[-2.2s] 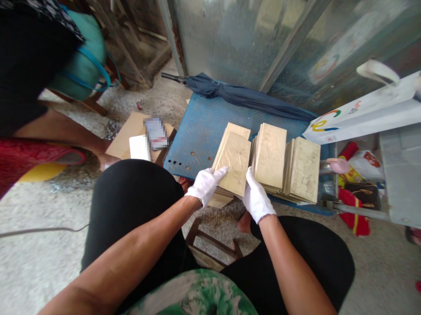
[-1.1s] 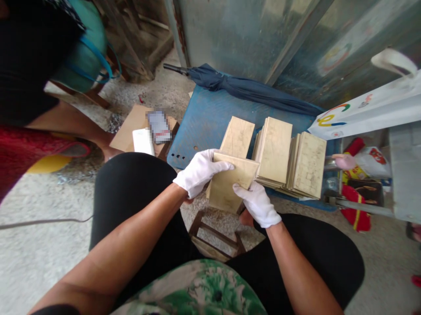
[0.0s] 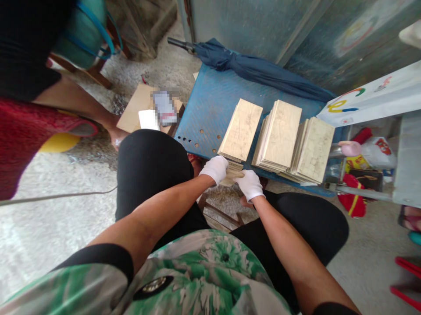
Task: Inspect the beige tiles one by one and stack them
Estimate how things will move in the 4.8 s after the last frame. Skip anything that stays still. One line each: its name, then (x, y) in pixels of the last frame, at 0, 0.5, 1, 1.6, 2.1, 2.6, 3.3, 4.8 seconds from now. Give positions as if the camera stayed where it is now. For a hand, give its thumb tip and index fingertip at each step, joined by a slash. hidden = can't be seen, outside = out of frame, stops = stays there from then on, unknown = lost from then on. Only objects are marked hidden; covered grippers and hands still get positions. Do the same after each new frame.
beige rectangular tile: (231, 178) (230, 178) (234, 180) (233, 178) (233, 167) stops
beige rectangular tile: (241, 129) (241, 129) (241, 129) (241, 129) (241, 129) (243, 126) (243, 128) (260, 158)
left hand: (224, 172)/(226, 170) (219, 168)/(220, 167) (222, 173)/(223, 173) (221, 169)/(222, 169) (226, 149)/(225, 138) (228, 153)/(228, 141) (232, 155)/(231, 147) (256, 155)/(253, 146)
right hand: (234, 180)/(236, 175) (235, 179)/(236, 177) (234, 185)/(238, 182) (238, 180)/(238, 178) (244, 163)/(249, 157) (238, 159)/(238, 157) (244, 155)/(245, 161) (277, 146)/(267, 152)

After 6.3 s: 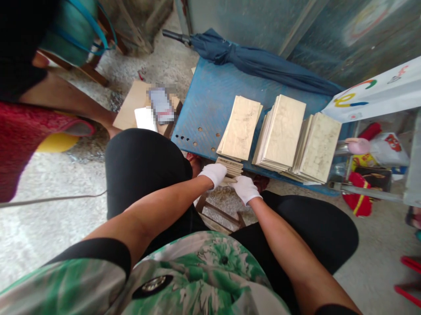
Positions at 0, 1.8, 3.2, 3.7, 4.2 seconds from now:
beige rectangular tile: (241, 128) (241, 128) (266, 148) (243, 162) (243, 173)
left hand: (221, 175)/(222, 175) (223, 153)/(225, 139) (252, 170)/(243, 176) (249, 141)/(245, 136) (241, 173)/(239, 167)
right hand: (230, 184)/(231, 182) (240, 159)/(238, 158) unknown

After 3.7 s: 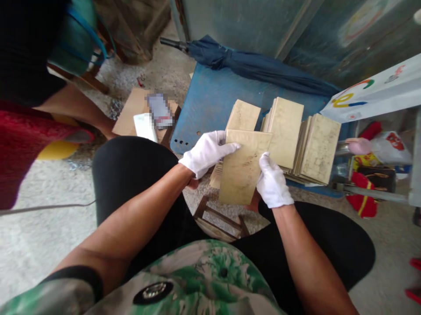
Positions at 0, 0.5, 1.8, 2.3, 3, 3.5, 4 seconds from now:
beige rectangular tile: (242, 166) (242, 177) (224, 189) (223, 188) (221, 185) stops
left hand: (246, 145)/(243, 140) (241, 176)/(238, 171) unknown
right hand: (261, 156)/(256, 155) (250, 174)/(253, 172) (231, 189)/(230, 189) unknown

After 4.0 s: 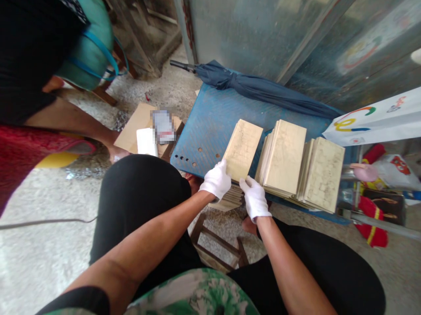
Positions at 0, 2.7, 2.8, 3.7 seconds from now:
beige rectangular tile: (243, 151) (241, 260) (239, 256) (217, 220)
left hand: (228, 173)/(227, 162) (230, 252)/(230, 241) (230, 251)/(230, 238) (217, 199)/(220, 187)
right hand: (241, 178)/(239, 177) (247, 266)/(244, 242) (245, 260)/(243, 238) (224, 221)/(224, 218)

